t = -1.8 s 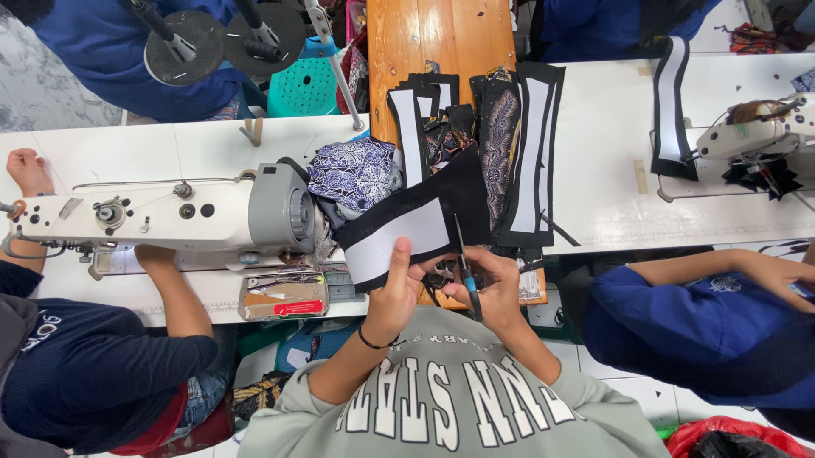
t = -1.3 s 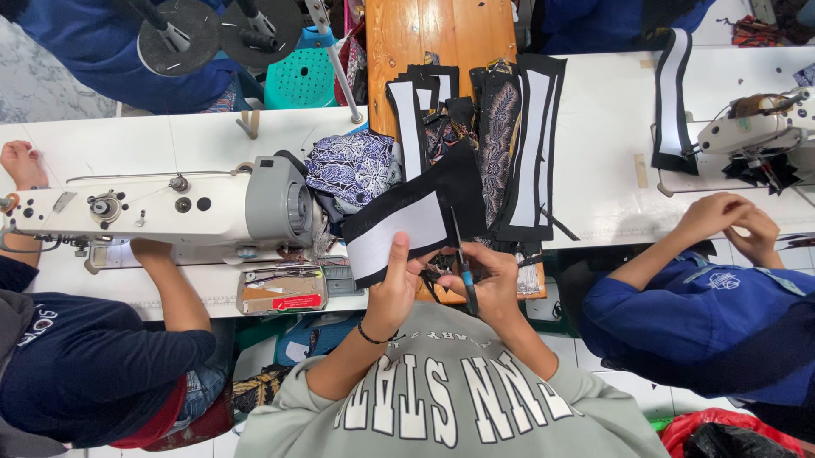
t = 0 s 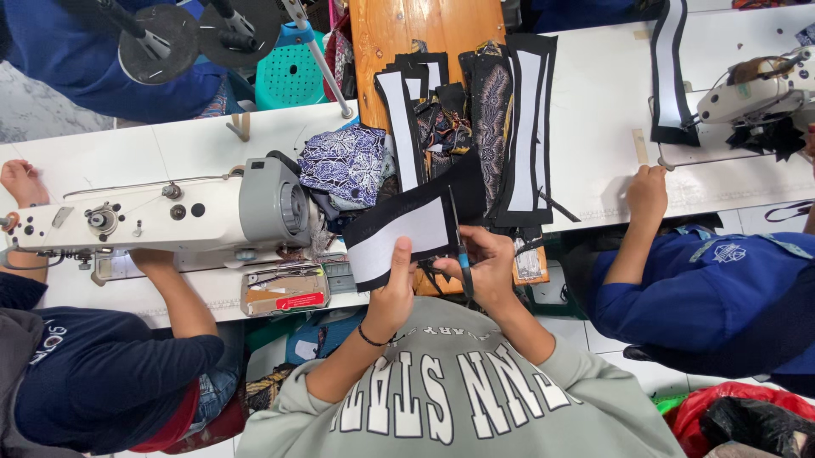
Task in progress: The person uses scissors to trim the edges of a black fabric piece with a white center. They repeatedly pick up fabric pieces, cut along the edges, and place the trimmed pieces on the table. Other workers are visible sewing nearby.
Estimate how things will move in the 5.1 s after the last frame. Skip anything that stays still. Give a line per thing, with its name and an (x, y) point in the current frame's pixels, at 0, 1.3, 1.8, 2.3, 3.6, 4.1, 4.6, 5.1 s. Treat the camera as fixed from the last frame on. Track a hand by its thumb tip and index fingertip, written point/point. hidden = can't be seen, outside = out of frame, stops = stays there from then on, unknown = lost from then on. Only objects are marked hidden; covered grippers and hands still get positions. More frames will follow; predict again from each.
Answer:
black fabric piece with white center: (405, 232) (405, 244) (380, 245) (389, 252) (394, 251) (394, 251) (407, 254) (394, 217)
scissors with blue and black handles: (462, 254) (470, 248) (484, 275) (483, 269) (481, 267) (484, 265) (499, 234) (472, 238)
left hand: (402, 244)/(419, 248) (413, 258)/(416, 241) (374, 252)/(383, 232) (387, 260)/(395, 251) (391, 258)/(400, 254) (391, 257)/(401, 256) (413, 265)/(412, 236) (396, 230)/(407, 194)
right hand: (434, 264)/(446, 232) (439, 253)/(452, 228) (463, 305)/(463, 259) (460, 297)/(461, 254) (457, 291)/(460, 252) (457, 285)/(467, 253) (463, 252)/(468, 220) (440, 244)/(451, 218)

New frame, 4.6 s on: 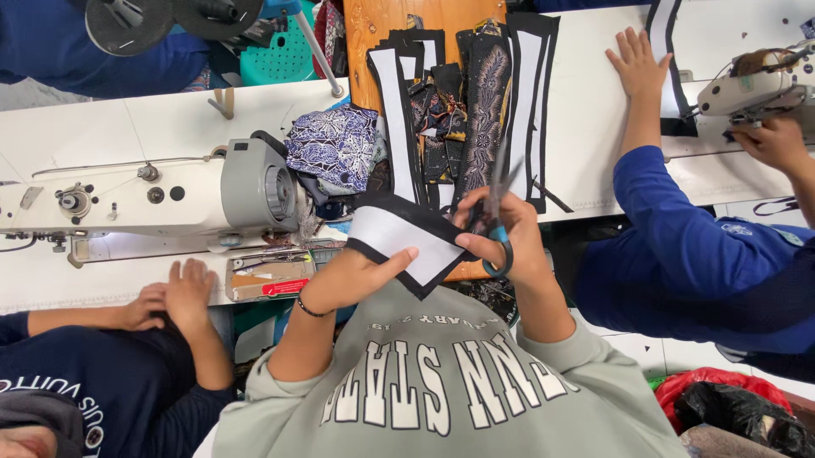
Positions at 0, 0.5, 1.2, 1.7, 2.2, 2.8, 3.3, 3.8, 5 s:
black fabric piece with white center: (402, 242) (390, 203) (381, 199) (381, 197) (383, 197) (378, 210) (377, 214) (379, 217) (384, 223)
scissors with blue and black handles: (498, 224) (470, 227) (460, 263) (461, 263) (464, 265) (470, 276) (465, 274) stops
left hand: (408, 254)/(407, 224) (392, 217)/(404, 180) (381, 213)/(394, 184) (382, 213)/(396, 186) (383, 215)/(396, 187) (376, 201)/(392, 168) (376, 208)/(394, 176) (382, 214)/(399, 176) (386, 216)/(401, 182)
right hand: (460, 241)/(466, 209) (437, 233)/(448, 205) (437, 285)/(440, 254) (439, 283)/(442, 256) (439, 279)/(446, 256) (449, 295)/(453, 261) (444, 294)/(449, 260) (442, 293)/(449, 253) (437, 289)/(445, 252)

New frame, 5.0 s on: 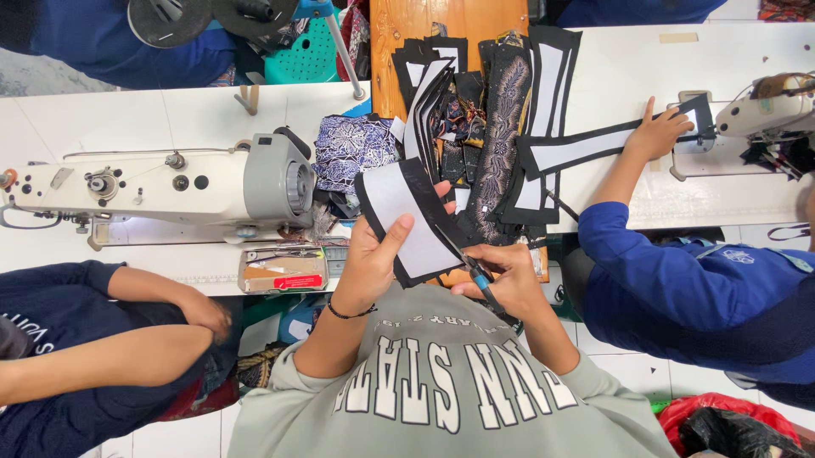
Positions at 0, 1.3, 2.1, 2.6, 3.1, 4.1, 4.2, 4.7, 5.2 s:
black fabric piece with white center: (407, 221) (424, 239) (434, 239) (418, 232) (412, 224) (421, 235) stops
left hand: (410, 214)/(427, 182) (429, 240)/(428, 221) (443, 246)/(440, 227) (406, 213)/(402, 190) (408, 214)/(396, 190) (420, 226)/(409, 202) (421, 226)/(410, 202) (426, 230)/(416, 210) (412, 216)/(409, 196)
right hand: (452, 291)/(462, 255) (464, 292)/(459, 269) (456, 280)/(459, 259) (454, 283)/(456, 268) (458, 284)/(459, 267) (456, 280)/(456, 265) (456, 280)/(456, 264) (455, 273)/(457, 263) (460, 273)/(461, 262)

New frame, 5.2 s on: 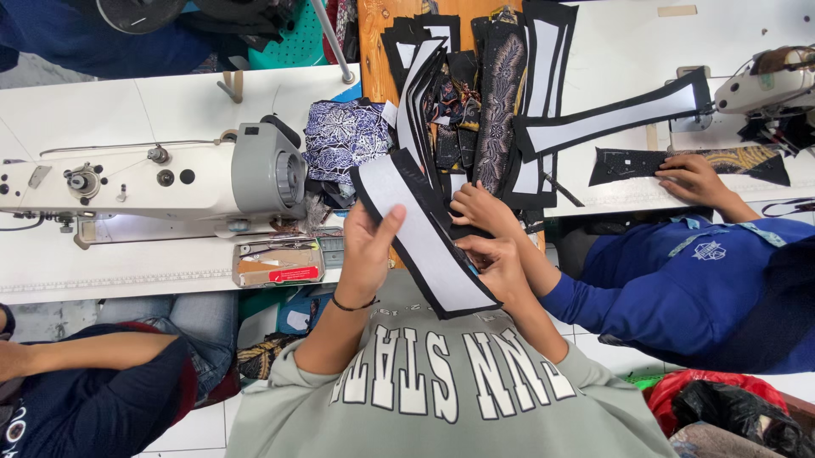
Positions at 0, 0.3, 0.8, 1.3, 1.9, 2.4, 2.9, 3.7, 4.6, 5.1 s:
black fabric piece with white center: (418, 229) (415, 224) (412, 224) (415, 227) (416, 227) (409, 215) stops
left hand: (404, 208)/(400, 187) (397, 203)/(391, 175) (393, 207)/(388, 182) (399, 212)/(395, 188) (400, 210)/(397, 181) (390, 193)/(386, 164) (393, 196)/(390, 167) (401, 204)/(399, 174) (401, 181)/(419, 153) (407, 192)/(420, 161)
right hand: (454, 263)/(455, 252) (457, 205)/(439, 197) (450, 258)/(450, 244) (446, 259)/(446, 242) (445, 256)/(446, 239) (448, 254)/(446, 239) (446, 255)/(448, 241) (444, 249)/(446, 237) (446, 255)/(449, 243) (444, 265)/(447, 246)

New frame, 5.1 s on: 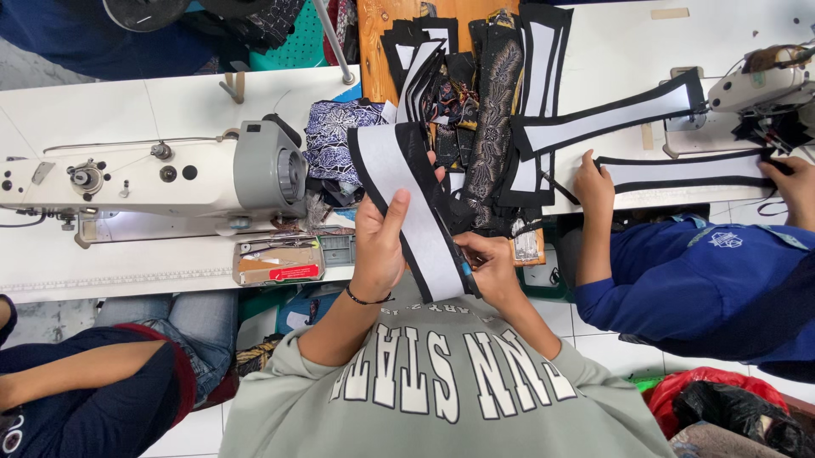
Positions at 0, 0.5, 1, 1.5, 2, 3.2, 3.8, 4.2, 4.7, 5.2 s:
black fabric piece with white center: (413, 210) (414, 217) (412, 216) (416, 220) (417, 223) (410, 212) (418, 221) stops
left hand: (406, 189)/(419, 159) (409, 199)/(423, 171) (406, 200)/(422, 172) (412, 204)/(426, 177) (417, 209)/(429, 180) (402, 205)/(411, 190) (411, 209)/(423, 198) stops

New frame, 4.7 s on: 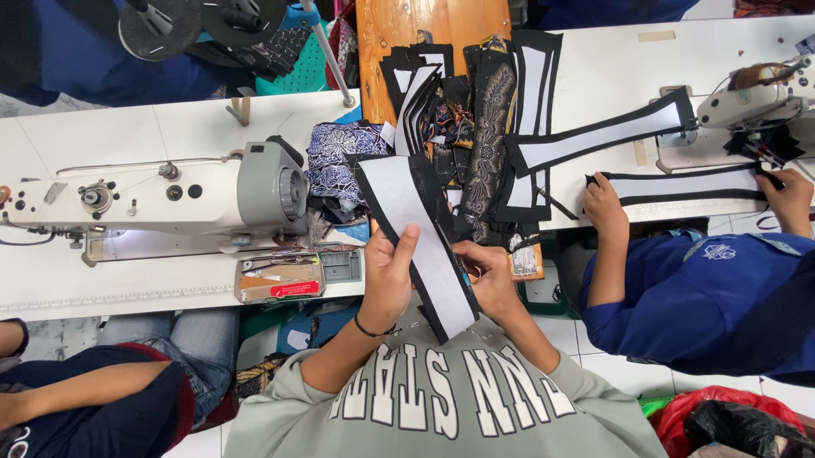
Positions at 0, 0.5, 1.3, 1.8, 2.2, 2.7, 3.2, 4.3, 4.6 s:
black fabric piece with white center: (419, 239) (418, 240) (418, 242) (426, 247) (409, 216) (410, 217) (414, 219) (415, 228) (416, 232)
left hand: (412, 227)/(423, 218) (410, 228)/(423, 220) (412, 229)/(424, 222) (420, 232)/(431, 222) (396, 210)/(398, 187) (402, 215)/(410, 200) (407, 217)/(415, 206) (399, 213)/(414, 202) (401, 214)/(414, 204)

